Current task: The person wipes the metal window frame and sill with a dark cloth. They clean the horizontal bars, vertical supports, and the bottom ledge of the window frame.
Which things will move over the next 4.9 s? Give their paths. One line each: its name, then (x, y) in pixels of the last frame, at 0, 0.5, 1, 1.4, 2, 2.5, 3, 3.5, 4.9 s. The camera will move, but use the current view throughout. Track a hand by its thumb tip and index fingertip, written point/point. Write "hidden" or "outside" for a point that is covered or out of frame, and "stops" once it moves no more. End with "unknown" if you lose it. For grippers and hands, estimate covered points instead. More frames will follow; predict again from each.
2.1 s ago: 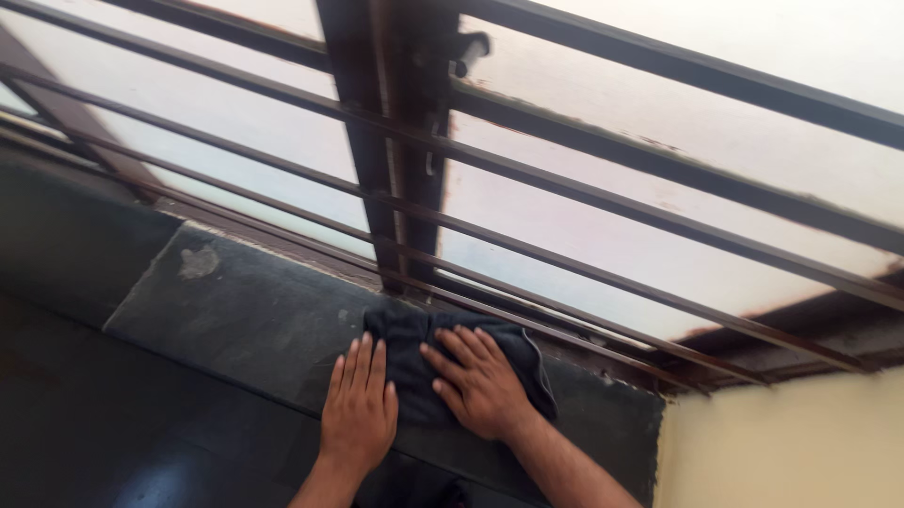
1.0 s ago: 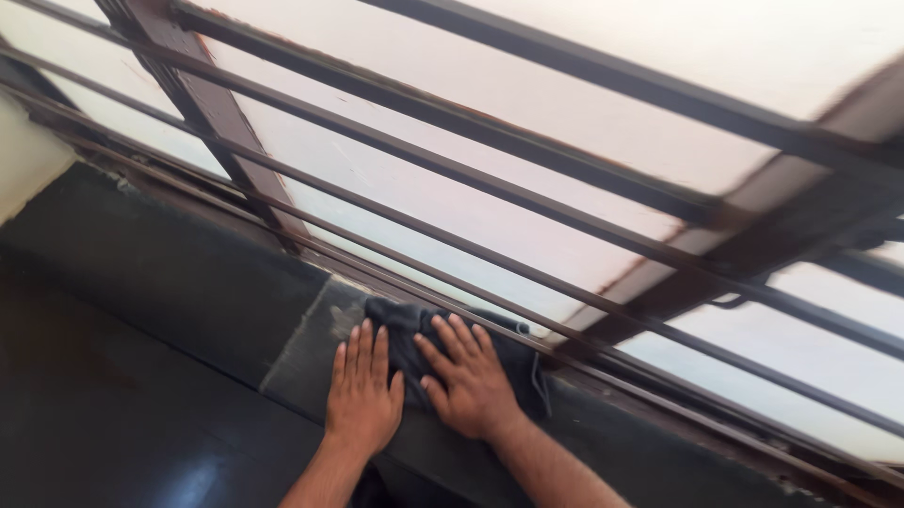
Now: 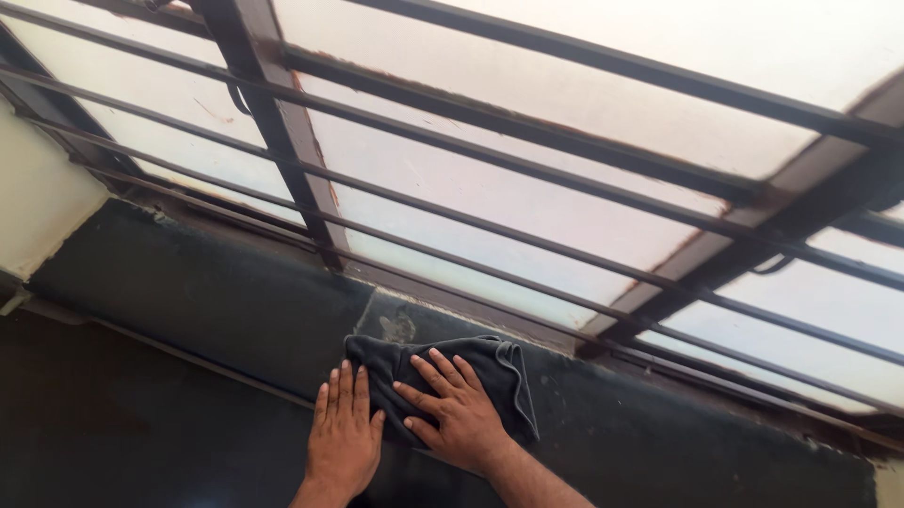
dark cloth: (441, 389) (402, 305) (359, 353) (439, 390) (736, 455) (768, 464) outside (554, 420) (344, 336)
left hand: (381, 413)/(359, 366) (365, 319)/(348, 277) (308, 373)/(303, 321) (390, 407)/(391, 342) (528, 402)/(513, 342) (524, 394)/(511, 337) (528, 394)/(515, 334) (487, 405)/(501, 354) (257, 357)/(266, 307)
right hand: (407, 423)/(399, 387) (381, 311)/(378, 282) (312, 358)/(331, 326) (417, 387)/(445, 360) (729, 441)/(750, 418) (741, 469)/(767, 447) (837, 453)/(893, 469) (510, 451)/(528, 418) (283, 358)/(319, 341)

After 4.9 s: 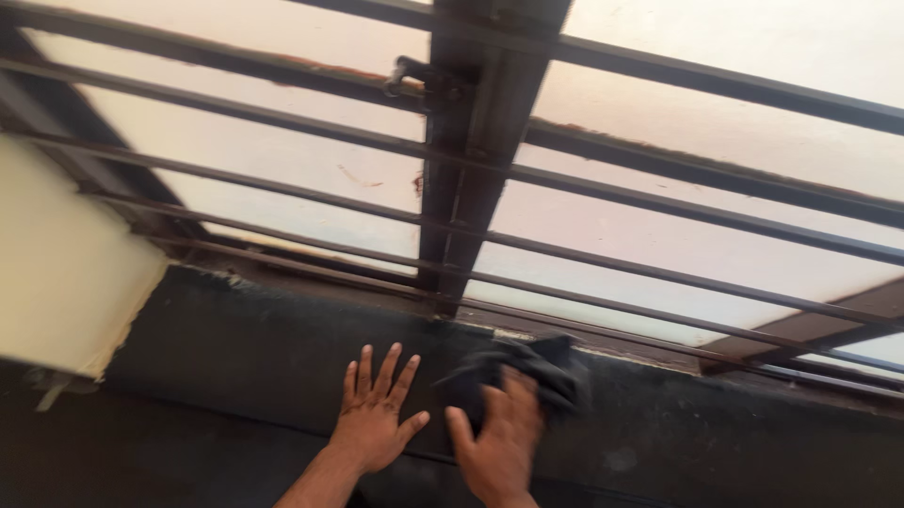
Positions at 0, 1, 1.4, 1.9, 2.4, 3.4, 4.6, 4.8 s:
dark cloth: (516, 384) (266, 323) (175, 363) (127, 308) (235, 310) (481, 384) (698, 381) (537, 255)
left hand: (425, 417)/(412, 361) (168, 358)/(137, 304) (121, 344)/(118, 302) (95, 370)/(102, 341) (170, 366)/(171, 326) (346, 416)/(349, 358) (496, 372)/(486, 323) (492, 322)/(500, 307)
right hand: (457, 415)/(488, 392) (237, 340)/(273, 294) (218, 396)/(205, 352) (123, 271)/(154, 233) (252, 344)/(249, 307) (471, 409)/(493, 385) (716, 378)/(716, 366) (519, 300)/(538, 271)

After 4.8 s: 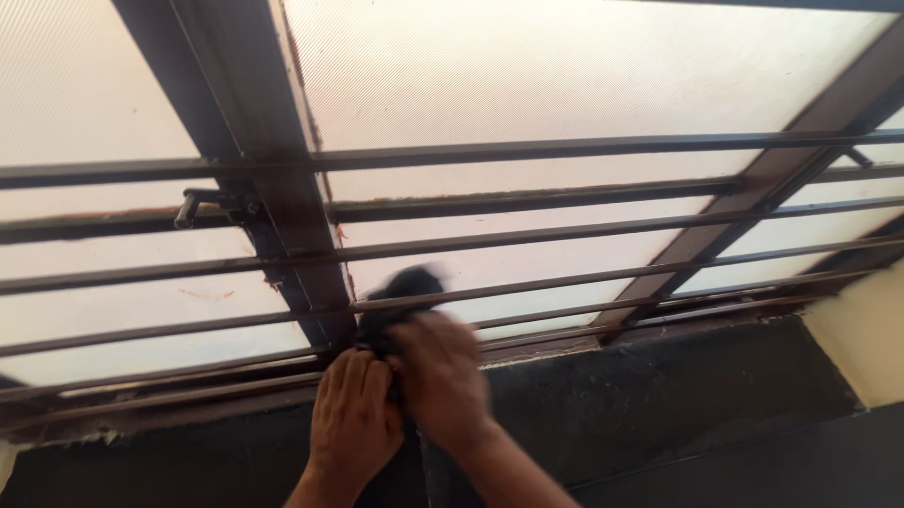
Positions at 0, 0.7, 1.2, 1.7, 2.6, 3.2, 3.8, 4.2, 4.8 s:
dark cloth: (401, 313) (597, 294) (566, 349) (613, 264) (508, 277) (601, 274) (407, 229) (592, 230) (487, 234)
left hand: (384, 390)/(386, 374) (402, 354)/(410, 328) (435, 345)/(417, 338) (450, 341)/(423, 342) (434, 337)/(413, 335) (418, 376)/(410, 325) (361, 340)/(345, 280) (446, 243)/(415, 209) (417, 233)/(409, 217)
right hand: (399, 362)/(406, 329) (587, 281)/(603, 281) (624, 323)/(623, 311) (584, 252)/(574, 264) (482, 283)/(486, 264) (607, 284)/(602, 250) (347, 243)/(361, 210) (583, 232)/(597, 209) (462, 239)/(468, 209)

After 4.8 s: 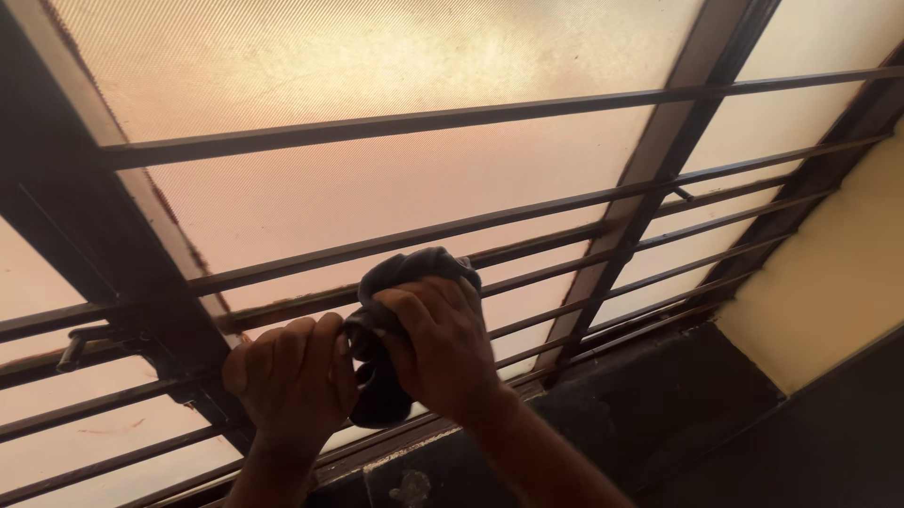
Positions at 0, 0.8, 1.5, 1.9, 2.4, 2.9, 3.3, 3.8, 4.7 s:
dark cloth: (407, 322) (292, 362) (631, 242) (430, 234) (630, 178) (299, 260) (492, 206) outside outside
left hand: (341, 332)/(332, 317) outside (359, 377)/(325, 326) (315, 364)/(314, 328) (331, 361)/(309, 336) (305, 372)/(303, 329) (339, 375)/(312, 328) outside outside
right hand: (384, 331)/(385, 302) (241, 372)/(249, 348) (522, 230)/(538, 208) (400, 271)/(408, 226) (597, 185)/(597, 179) (287, 309)/(234, 274) (464, 233)/(459, 212) outside outside

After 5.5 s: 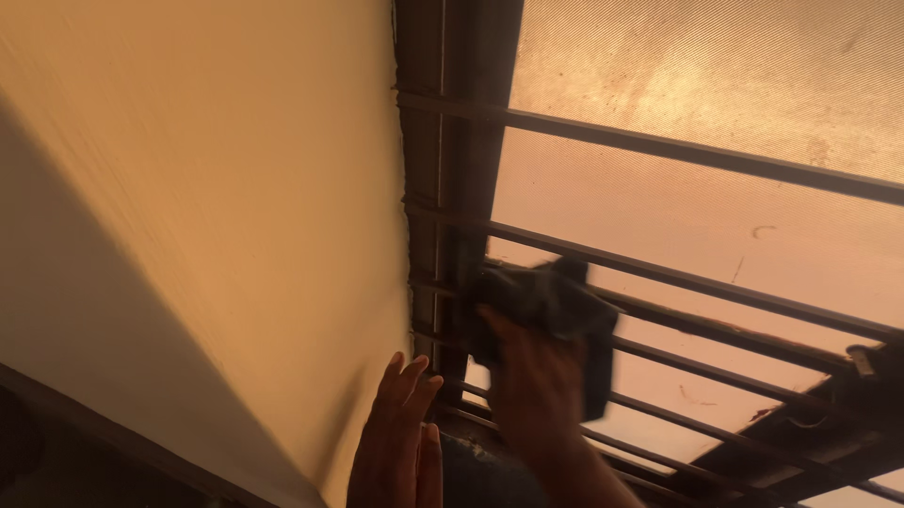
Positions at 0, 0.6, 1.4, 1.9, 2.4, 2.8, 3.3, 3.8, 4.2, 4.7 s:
dark cloth: (542, 325) (732, 404) (717, 452) (602, 405) (691, 452) (539, 404) (488, 406) (643, 474) (464, 402) outside
left hand: (435, 414)/(438, 375) (522, 330)/(518, 301) (512, 334)/(512, 306) (539, 345)/(545, 311) (481, 374)/(473, 317) (432, 473)/(425, 414) (450, 505)/(446, 447) outside/(452, 484) outside/(441, 494) outside/(455, 493)
right hand: (498, 359)/(489, 308) (704, 431)/(703, 372) (730, 499)/(719, 455) (556, 412)/(561, 372) (704, 491)/(695, 432) (503, 417)/(504, 370) (516, 463)/(501, 436) (605, 456)/(613, 434) (431, 394)/(425, 373) outside

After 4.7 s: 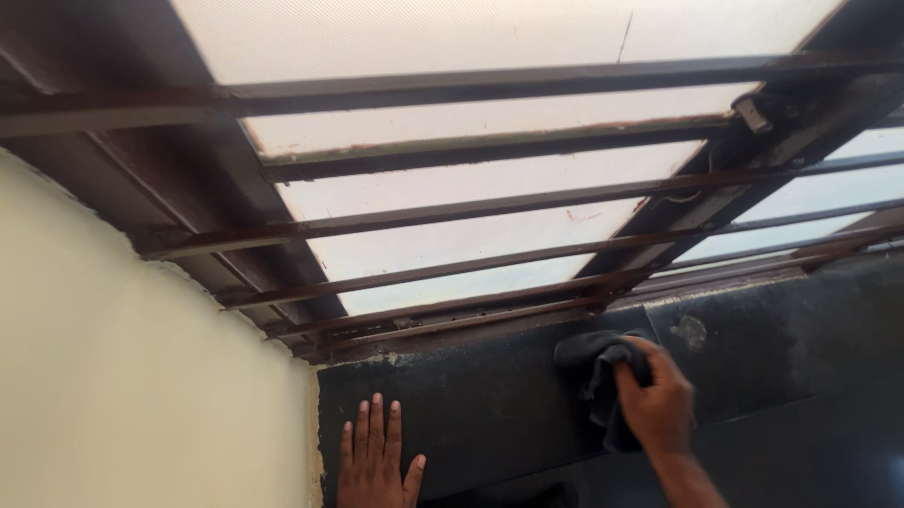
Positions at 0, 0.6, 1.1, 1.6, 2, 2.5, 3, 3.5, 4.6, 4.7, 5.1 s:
dark cloth: (610, 381) (497, 415) (671, 353) (788, 333) (770, 312) (835, 335) outside outside outside outside outside
left hand: (420, 457)/(392, 409) (431, 432)/(401, 384) (521, 411)/(505, 363) (694, 400)/(676, 342) (703, 377)/(687, 325) (732, 390)/(741, 338) (880, 358)/(862, 295) (887, 351)/(866, 291) outside outside outside
right hand: (616, 357)/(626, 337) (467, 422)/(469, 382) (631, 335)/(645, 316) (756, 328)/(768, 302) (729, 300)/(752, 278) (816, 349)/(831, 326) outside outside outside outside outside

